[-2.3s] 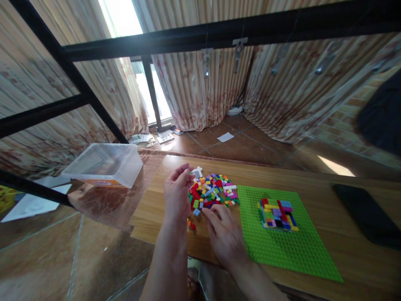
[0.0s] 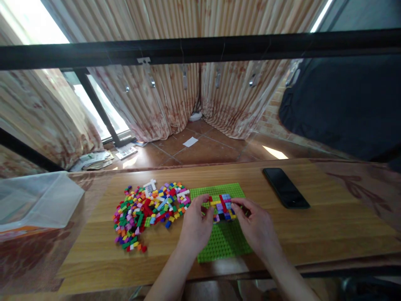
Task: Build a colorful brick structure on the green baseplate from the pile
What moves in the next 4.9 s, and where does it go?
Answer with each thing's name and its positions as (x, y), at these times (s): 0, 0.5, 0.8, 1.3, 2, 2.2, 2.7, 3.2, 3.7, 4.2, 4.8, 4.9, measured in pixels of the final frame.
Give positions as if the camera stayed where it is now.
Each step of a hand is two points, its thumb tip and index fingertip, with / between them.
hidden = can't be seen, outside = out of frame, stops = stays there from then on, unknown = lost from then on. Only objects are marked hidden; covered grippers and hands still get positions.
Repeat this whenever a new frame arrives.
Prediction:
left hand: (211, 208)/(211, 198) (213, 207)/(212, 198) (216, 207)/(213, 199) (212, 205)/(212, 199) (157, 184)/(158, 181) (137, 187)/(138, 184) (126, 194)/(126, 188) (116, 197)/(114, 191) stops
right hand: (233, 204)/(229, 202) (228, 202)/(228, 199) (227, 202)/(227, 200) (231, 199)/(228, 200) (236, 194)/(233, 194) (222, 203)/(219, 200) (178, 229)/(172, 229) (167, 227)/(163, 222) (160, 228)/(158, 224) (161, 226)/(164, 213) (170, 220)/(164, 215) (167, 221)/(162, 213)

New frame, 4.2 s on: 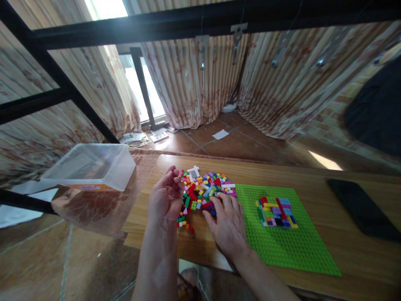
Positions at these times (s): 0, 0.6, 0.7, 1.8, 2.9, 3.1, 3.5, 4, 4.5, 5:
long red brick: (207, 206) (208, 208) (205, 208) (207, 208) (227, 192) (229, 196) (235, 196) (241, 196) (238, 198) (242, 196)
left hand: (174, 175)/(173, 168) (174, 175)/(175, 168) (175, 175)/(176, 168) (176, 175)/(178, 167) (221, 186)/(221, 187) (227, 191)/(230, 194) (232, 194)/(234, 199) (230, 198)/(231, 195) (240, 196)/(239, 200) (237, 194)/(235, 198)
right hand: (207, 211)/(210, 199) (217, 208)/(210, 201) (214, 207)/(208, 199) (208, 209)/(203, 207) (229, 189)/(224, 187) (230, 190)/(224, 187) (232, 189)/(225, 191) (238, 186)/(232, 185) (235, 186)/(229, 188) (241, 184)/(232, 191)

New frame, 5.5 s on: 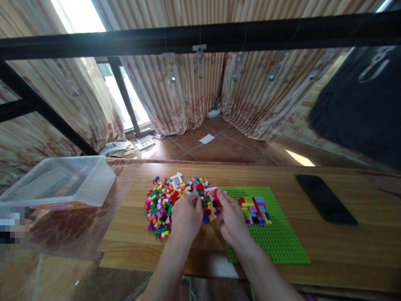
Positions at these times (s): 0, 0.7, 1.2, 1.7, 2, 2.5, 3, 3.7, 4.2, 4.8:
long red brick: (215, 196) (217, 201) (200, 218) (212, 225) stops
small green brick: (214, 203) hidden hidden hidden hidden (194, 218) stops
small black brick: hidden (196, 200) (208, 199) (221, 197) (229, 198) (252, 205) (269, 210) (268, 213) (267, 212) (266, 208)
left hand: (201, 200)/(204, 204) (208, 196)/(208, 200) (204, 191)/(199, 189) (223, 200)/(222, 195) (233, 204)/(231, 198) (253, 210)/(251, 195) (240, 203)/(242, 197) (242, 208)/(246, 200) (240, 208)/(245, 201) (228, 199)/(232, 191)
right hand: (217, 190)/(211, 194) (218, 190)/(213, 196) (199, 221)/(195, 219) (215, 221)/(209, 220) (250, 207)/(243, 203) (259, 211)/(249, 205) (273, 204)/(268, 204) (269, 207)/(263, 211) (266, 206)/(268, 213) (292, 200)/(289, 208)

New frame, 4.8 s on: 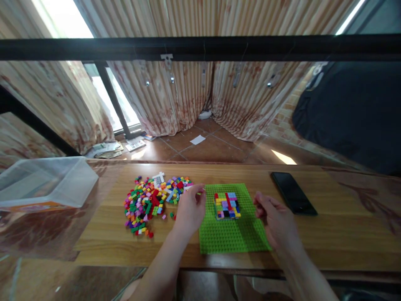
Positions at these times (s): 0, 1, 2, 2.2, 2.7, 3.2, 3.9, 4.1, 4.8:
small yellow brick: hidden (189, 212) (215, 204) (237, 199) (204, 217) (193, 214) (234, 208) stops
left hand: (203, 195)/(208, 188) (159, 179)/(159, 175) (195, 192)/(196, 189) (199, 193)/(201, 190) (179, 185)/(179, 183) (182, 206)/(186, 208) (201, 203)/(204, 206) (208, 205)/(212, 207) (214, 209)/(217, 205)
right hand: (256, 194)/(255, 202) (193, 216)/(188, 214) (219, 207)/(212, 203) (239, 200)/(236, 198) (209, 218)/(204, 218) (198, 215)/(192, 215) (239, 207)/(235, 209) (237, 206)/(234, 209) (232, 204)/(234, 205)

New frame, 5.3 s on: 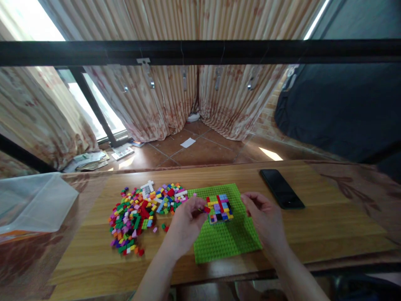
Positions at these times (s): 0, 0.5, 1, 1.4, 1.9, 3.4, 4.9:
small red brick: (207, 210) (211, 211) (253, 194) (238, 206) (232, 210) stops
small purple brick: hidden (208, 214) (207, 210) (185, 218) (188, 220) stops
left hand: (207, 215)/(209, 209) (213, 217)/(216, 205) (208, 216)/(212, 214) (186, 221)/(193, 227) (185, 225)/(191, 229) stops
right hand: (239, 197)/(238, 201) (215, 214)/(211, 216) (251, 195)/(250, 193) (238, 205)/(238, 204) (232, 212)/(234, 213) (230, 213)/(229, 211) (242, 196)/(242, 200)

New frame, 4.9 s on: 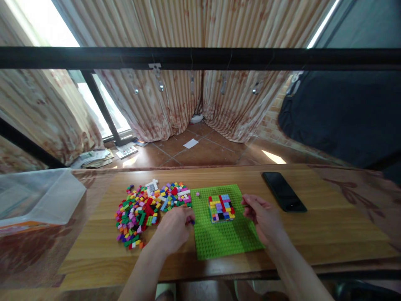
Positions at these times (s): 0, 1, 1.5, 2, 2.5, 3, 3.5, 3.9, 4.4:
small yellow brick: hidden hidden (195, 206) (209, 207) (208, 208) (213, 207) (212, 208) stops
left hand: (186, 225)/(194, 229) (176, 216)/(183, 213) (191, 210)/(194, 211) (206, 209)/(211, 213) (208, 207)/(215, 212) (212, 212)/(214, 213) (212, 213)/(212, 202) (212, 213)/(214, 202) (212, 212)/(216, 203)
right hand: (244, 196)/(244, 201) (239, 197)/(239, 198) (240, 194)/(238, 198) (241, 194)/(239, 201) (237, 195)/(235, 202) (236, 195)/(233, 203) stops

